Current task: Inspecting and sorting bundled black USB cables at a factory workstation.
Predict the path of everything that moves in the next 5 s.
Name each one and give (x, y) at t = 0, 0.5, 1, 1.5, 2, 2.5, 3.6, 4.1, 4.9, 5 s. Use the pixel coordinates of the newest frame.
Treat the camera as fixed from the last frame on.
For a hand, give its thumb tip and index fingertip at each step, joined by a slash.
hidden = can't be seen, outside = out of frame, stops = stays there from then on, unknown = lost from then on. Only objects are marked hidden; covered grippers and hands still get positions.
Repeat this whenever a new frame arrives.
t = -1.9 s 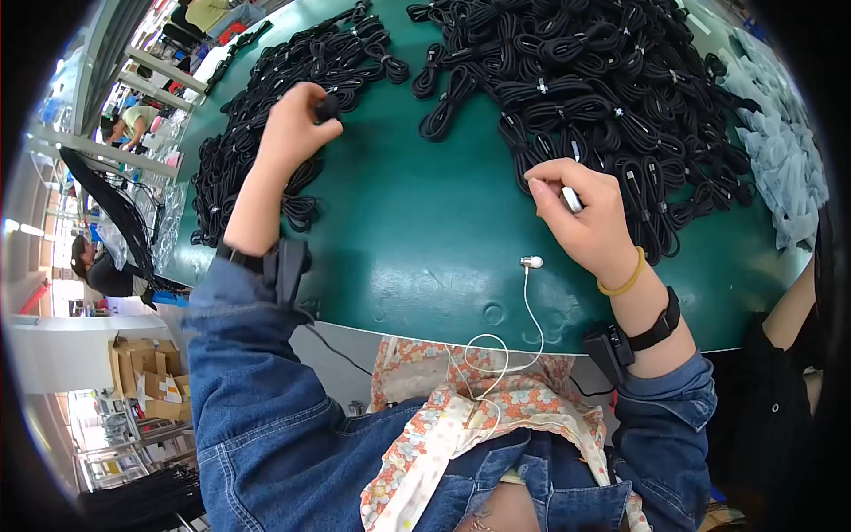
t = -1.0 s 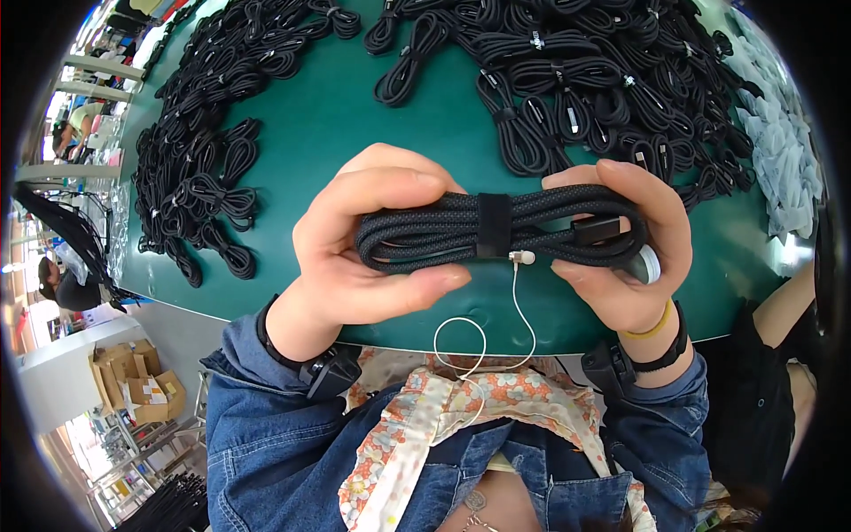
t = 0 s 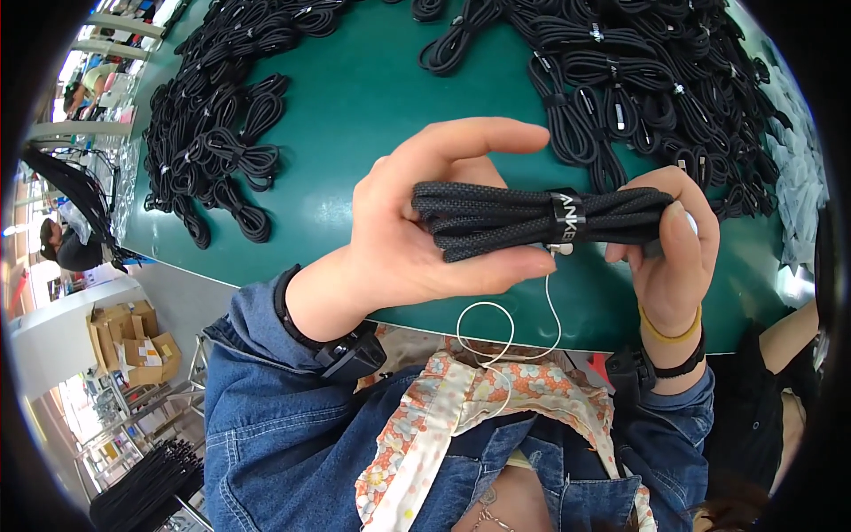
small grey tool with white cap: (689, 226) (687, 216) (677, 192) (662, 204) (696, 234) (680, 234) (692, 219) (697, 192) (680, 256) (670, 260)
bundled black USB cable: (558, 218) (616, 146) hidden hidden hidden hidden hidden hidden hidden hidden
bundled black USB cable: hidden hidden (255, 111) (548, 148) (589, 176) (573, 172) (576, 217) hidden hidden hidden
bundled black USB cable: hidden hidden (278, 142) (278, 142) (278, 142) (278, 142) (278, 142) (291, 119) (569, 190) (558, 188)
left hand: (545, 282)/(511, 108) (502, 144)/(444, 42) (255, 122)/(242, 103) (478, 177)/(476, 99) (530, 205)/(505, 74) (516, 204)/(485, 83) (475, 131)/(486, 88) (298, 138)/(276, 111) (530, 245)/(518, 137) (513, 242)/(495, 146)
right hand: (664, 213)/(631, 194) (715, 156)/(677, 138) (711, 131)/(679, 95) (625, 186)/(603, 122) (644, 243)/(647, 142) (629, 233)/(642, 139) (652, 208)/(642, 186) (740, 130)/(714, 77) (608, 263)/(665, 149) (602, 271)/(660, 155)

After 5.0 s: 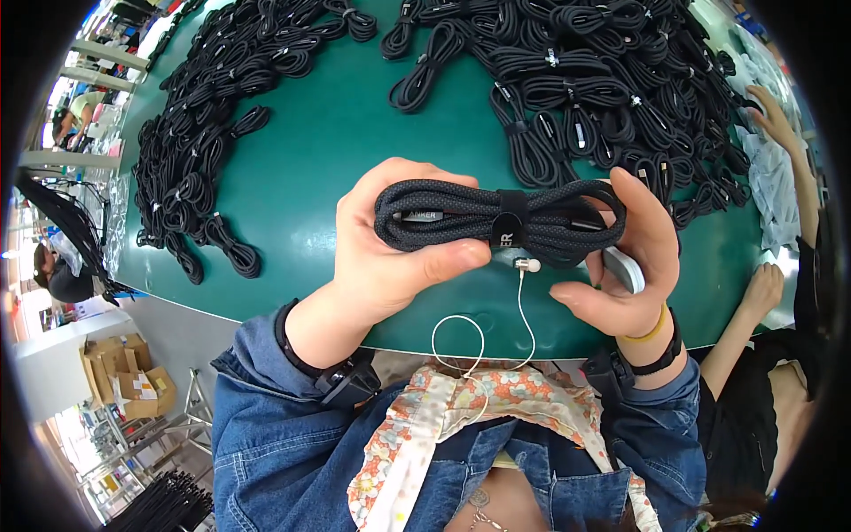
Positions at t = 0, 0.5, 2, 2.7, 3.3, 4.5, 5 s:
small grey tool with white cap: (624, 269) (637, 263) (617, 249) (657, 220) (619, 240) (567, 241) (634, 243)
bundled black USB cable: (505, 219) (514, 239) (494, 220) (545, 195) hidden hidden hidden
bundled black USB cable: hidden hidden hidden hidden hidden (241, 134) (527, 179)
left hand: (473, 269)/(451, 185) (494, 283)/(473, 146) (491, 255)/(464, 193) (400, 125)/(414, 113) (150, 232)/(143, 250) (242, 169)/(226, 138) (484, 187)/(450, 97)
right hand: (562, 286)/(606, 175) (568, 295)/(590, 200) (565, 264)/(580, 169) (616, 230)/(613, 195) (580, 211)/(560, 190) (527, 244)/(517, 199) (582, 233)/(602, 155)

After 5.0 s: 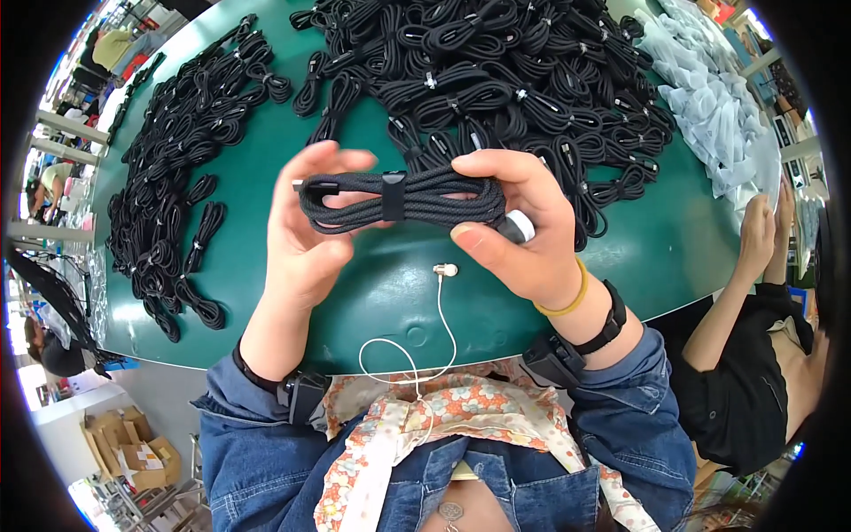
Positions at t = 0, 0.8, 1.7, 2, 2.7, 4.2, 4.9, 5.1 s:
small grey tool with white cap: (516, 227) (503, 236) (496, 231) (570, 169) (473, 223) (504, 214) (473, 264) (542, 198)
bundled black USB cable: (396, 198) (385, 214) (448, 288) outside hidden hidden hidden hidden
bundled black USB cable: (201, 239) (201, 239) (201, 239) (215, 212) (382, 209) (401, 223) (407, 327) (438, 44)
left hand: (361, 214)/(327, 147) (354, 253)/(322, 171) (248, 165)/(260, 146) (226, 222)/(212, 191) (305, 193)/(292, 149) (384, 245)/(355, 190) (270, 183)/(273, 157) (232, 251)/(219, 233)
right hand: (463, 232)/(461, 158) (448, 254)/(457, 181) (470, 238)/(451, 214) (581, 104)/(553, 72) (439, 220)/(427, 165) (462, 208)/(450, 200) (447, 264)/(444, 261) (537, 128)/(506, 120)

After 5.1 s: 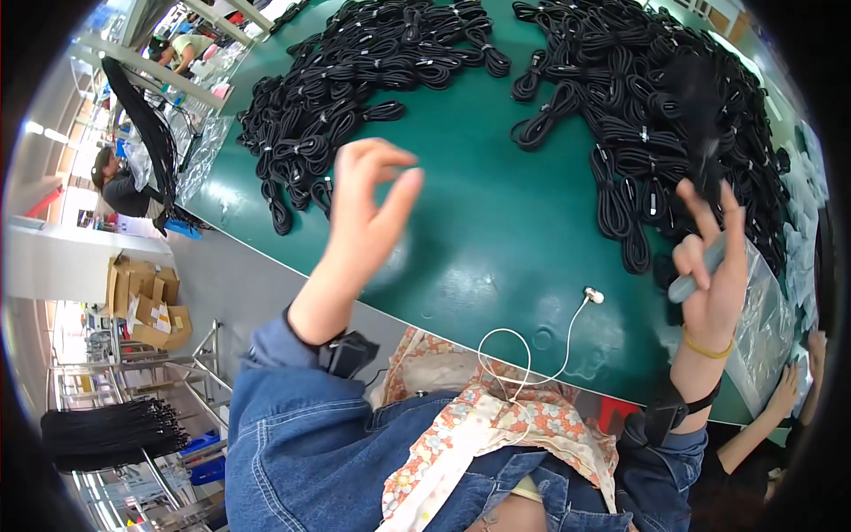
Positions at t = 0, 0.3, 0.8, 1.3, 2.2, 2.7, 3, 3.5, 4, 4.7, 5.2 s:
small grey tool with white cap: (698, 269) (677, 271) (670, 282) (682, 282) (673, 267) (669, 270) (660, 277) (652, 298) (654, 295) (705, 274) (655, 260)
bundled black USB cable: (323, 194) (340, 212) (635, 224) (607, 208) (599, 226) (596, 224) (600, 226) (624, 223) (624, 216) (705, 134) hidden
left hand: (418, 181)/(409, 158) (361, 224)/(339, 209) (593, 232)/(601, 192) (586, 238)/(569, 160) (592, 223)/(561, 196) (590, 212)/(564, 196) (594, 223)/(567, 202) (532, 157)/(582, 167) (552, 155)/(582, 168) (430, 150)/(426, 143) (348, 125)/(338, 95)
right hand: (716, 215)/(697, 197) (702, 219)/(680, 199) (688, 236)/(663, 212) (652, 263)/(667, 206) (640, 252)/(633, 246) (652, 251)/(625, 252) (663, 241)/(625, 258) (689, 225)/(652, 264) (686, 222)/(647, 245) (717, 223)/(695, 202) (679, 225)/(650, 205)

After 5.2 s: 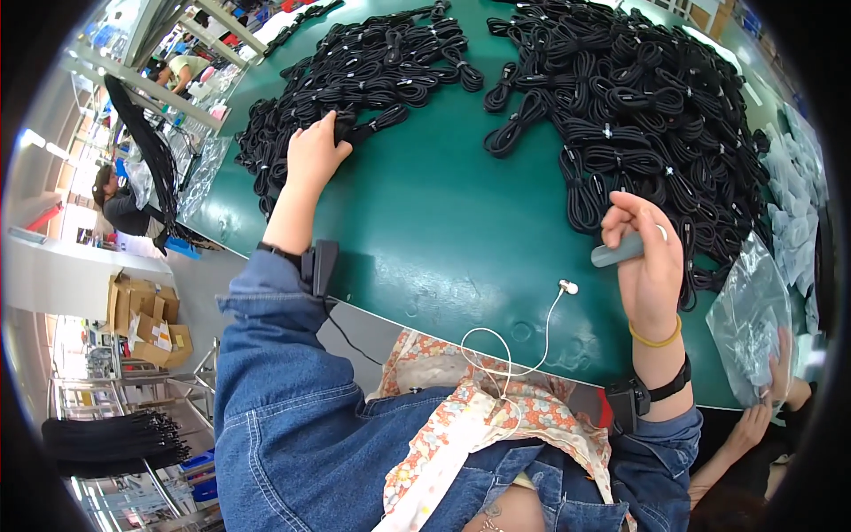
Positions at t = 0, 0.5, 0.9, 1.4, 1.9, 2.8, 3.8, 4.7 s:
small grey tool with white cap: (625, 247) (609, 254) (646, 253) (642, 272) (646, 261) (647, 266) (623, 264) (717, 200)
bundled black USB cable: (340, 129) (466, 160) (466, 160) (466, 160) (466, 160) (466, 160) (555, 221) (712, 116)
bundled black USB cable: hidden (369, 125) (580, 217) (576, 224) (564, 220) (565, 288) hidden hidden
left hand: (341, 141)/(332, 114) (363, 141)/(371, 112) (537, 231)/(541, 181) (536, 247)/(526, 176) (530, 221)/(510, 194) (449, 134)/(453, 121) (547, 238)/(539, 186) (476, 154)/(467, 119)
right hand: (645, 212)/(616, 196) (612, 219)/(587, 221) (621, 239)/(619, 190) (608, 277)/(633, 199) (626, 258)/(605, 223) (619, 247)/(604, 272) (579, 271)/(591, 210) (699, 184)/(736, 166)

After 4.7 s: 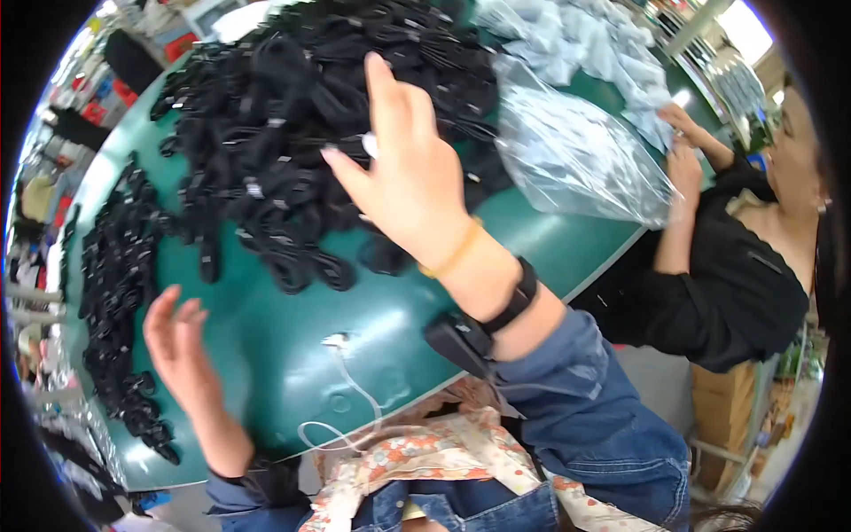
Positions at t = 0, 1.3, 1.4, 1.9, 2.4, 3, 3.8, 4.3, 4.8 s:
small grey tool with white cap: (371, 145) (318, 291) (314, 298) (309, 320) (302, 312) (313, 292) (331, 259) (362, 219) (328, 277)
bundled black USB cable: hidden (248, 313) (236, 320) (230, 331) (228, 341) (207, 337) (220, 345) hidden hidden
left hand: (181, 322)/(162, 294) (230, 352)/(211, 295) (229, 359)/(208, 296) (204, 357)/(198, 307) (192, 356)/(202, 321) (220, 350)/(220, 310) (260, 350)/(234, 296) (201, 314)/(207, 293) (149, 227)/(143, 221)
right hand: (339, 154)/(363, 89) (276, 326)/(260, 271) (276, 327)/(260, 266) (277, 340)/(259, 273) (266, 332)/(279, 328) (283, 277)/(297, 319) (298, 281)/(302, 275) (358, 142)/(336, 150) (308, 275)/(288, 249)

